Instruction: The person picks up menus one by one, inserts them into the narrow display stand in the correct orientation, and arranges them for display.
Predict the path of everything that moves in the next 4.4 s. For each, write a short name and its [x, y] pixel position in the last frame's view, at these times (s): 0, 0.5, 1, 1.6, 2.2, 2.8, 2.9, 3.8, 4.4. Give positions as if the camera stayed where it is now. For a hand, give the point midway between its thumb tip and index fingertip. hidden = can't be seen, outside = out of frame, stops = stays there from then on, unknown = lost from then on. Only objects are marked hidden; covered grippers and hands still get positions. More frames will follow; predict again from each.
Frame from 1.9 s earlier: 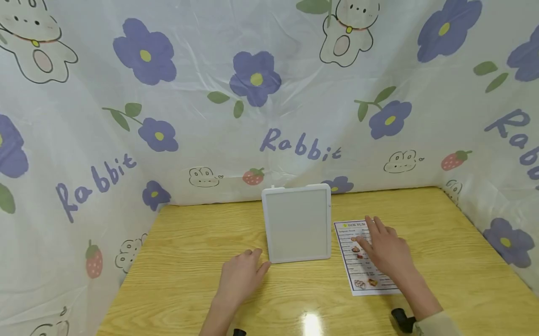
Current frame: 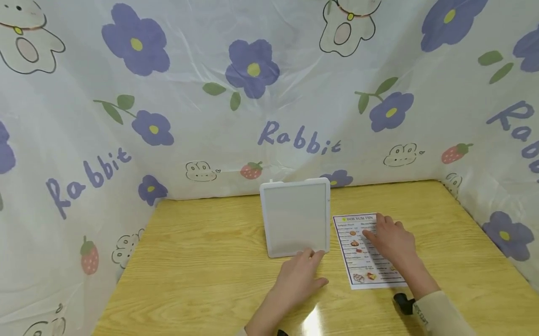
left hand: [316, 265] [330, 266] [338, 269] [343, 272] [342, 275] [342, 276] [342, 276] [340, 278] [337, 279]
right hand: [363, 224] [364, 225] [364, 228] [364, 228] [364, 229] [364, 230] [364, 230] [372, 231] [372, 226]

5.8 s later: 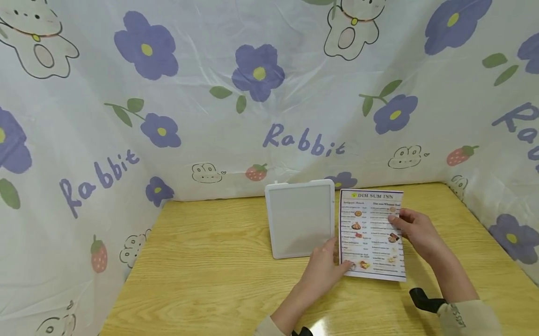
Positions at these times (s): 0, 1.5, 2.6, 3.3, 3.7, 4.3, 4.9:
printed dim sum menu sheet: [371, 232] [363, 229] [351, 221] [337, 210] [326, 199] [322, 186] [320, 171]
left hand: [339, 249] [337, 256] [313, 243] [292, 228] [280, 216] [273, 200] [269, 183]
right hand: [377, 212] [372, 210] [362, 211] [350, 207] [341, 200] [338, 189] [338, 179]

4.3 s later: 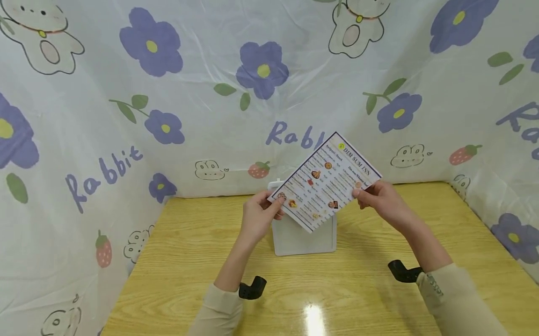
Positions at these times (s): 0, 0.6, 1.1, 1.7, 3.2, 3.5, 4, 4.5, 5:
printed dim sum menu sheet: [324, 184] [323, 169] [322, 158] [321, 143] [320, 128] [318, 130] [318, 133] [322, 135] [322, 137]
left hand: [276, 197] [272, 181] [271, 171] [267, 158] [262, 145] [263, 150] [265, 156] [270, 161] [272, 160]
right hand: [341, 187] [341, 177] [342, 166] [340, 156] [337, 141] [336, 140] [330, 150] stops

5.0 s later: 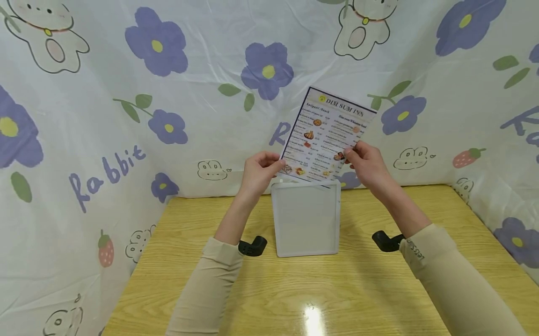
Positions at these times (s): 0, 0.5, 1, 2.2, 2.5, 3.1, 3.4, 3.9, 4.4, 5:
printed dim sum menu sheet: [326, 138] [323, 143] [321, 145] [311, 157] [309, 161] [308, 167] [307, 170] [307, 174] [306, 179] [306, 181]
right hand: [334, 149] [333, 151] [331, 152] [326, 160] [325, 163] [323, 168] [321, 170] [322, 173] [321, 177] [320, 178]

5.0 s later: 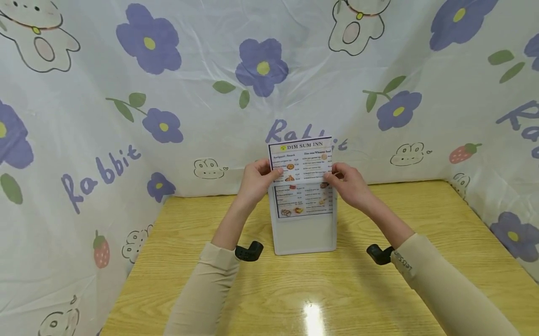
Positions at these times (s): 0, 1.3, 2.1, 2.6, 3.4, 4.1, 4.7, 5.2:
printed dim sum menu sheet: [302, 179] [304, 190] [304, 193] [304, 195] [305, 197] [304, 198] [305, 202] [305, 206]
right hand: [317, 176] [317, 162] [317, 167] [317, 168] [318, 170] [315, 164] [312, 168] [312, 172]

